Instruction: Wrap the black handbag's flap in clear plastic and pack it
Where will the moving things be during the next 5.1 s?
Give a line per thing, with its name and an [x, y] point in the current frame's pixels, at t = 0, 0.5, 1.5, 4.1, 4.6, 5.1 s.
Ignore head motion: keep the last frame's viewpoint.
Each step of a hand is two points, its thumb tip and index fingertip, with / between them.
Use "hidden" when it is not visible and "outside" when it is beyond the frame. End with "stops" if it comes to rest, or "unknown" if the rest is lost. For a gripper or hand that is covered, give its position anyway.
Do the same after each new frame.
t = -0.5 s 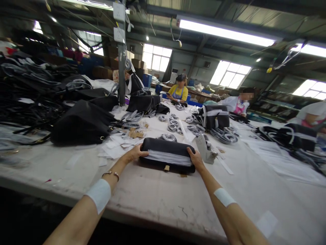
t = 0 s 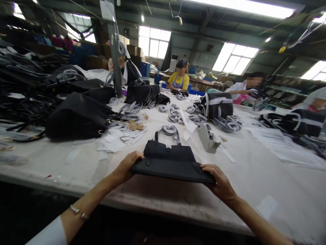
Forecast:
black handbag with wrapped handles: [171, 164] [169, 175] [169, 176] [166, 175] [173, 175] [176, 172]
white foam strip: hidden hidden hidden [241, 146] [228, 150] [204, 147]
left hand: [140, 165]/[143, 160] [131, 179]/[143, 176] [146, 163]/[141, 157] [150, 140]/[146, 143] [192, 156]/[198, 159] [191, 153]/[193, 156]
right hand: [203, 178]/[202, 170] [202, 203]/[197, 187] [200, 171]/[199, 166] [238, 149]/[229, 141] [223, 152]/[220, 152] [200, 153]/[200, 155]

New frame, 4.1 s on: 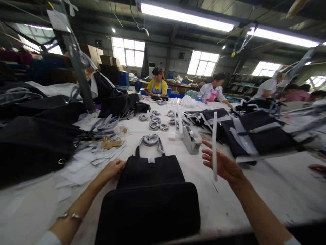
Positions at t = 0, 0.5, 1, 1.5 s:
black handbag with wrapped handles: [150, 196] [157, 195] [160, 191] [160, 180]
white foam strip: [215, 146] [207, 150] [186, 152] [182, 167]
left hand: [128, 159]/[124, 163] [175, 166]/[182, 167] [174, 163]/[177, 164] [174, 165]/[176, 163]
right hand: [212, 150]/[205, 143] [203, 154]/[201, 154] [183, 160]/[184, 162] [187, 181]/[189, 183]

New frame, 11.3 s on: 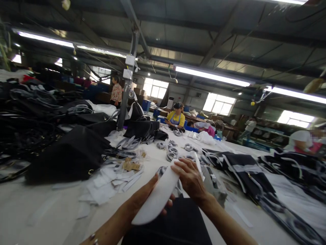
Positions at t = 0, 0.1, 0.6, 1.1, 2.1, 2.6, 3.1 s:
black handbag with wrapped handles: [172, 223] [172, 223] [174, 235] outside [172, 210] stops
white foam strip: [157, 195] [149, 204] [124, 203] [132, 186] [139, 195] [141, 191] [140, 190]
left hand: [160, 173]/[171, 188] [155, 195]/[159, 197] [132, 197]/[131, 194] [136, 190]/[133, 185] [145, 198]/[144, 201] [141, 212]/[137, 214] [145, 201]/[141, 205]
right hand: [179, 172]/[171, 168] [172, 174]/[163, 167] [144, 199]/[140, 192] [147, 194]/[147, 187] [149, 189]/[147, 184] [149, 190]/[147, 186] [148, 185]/[146, 189]

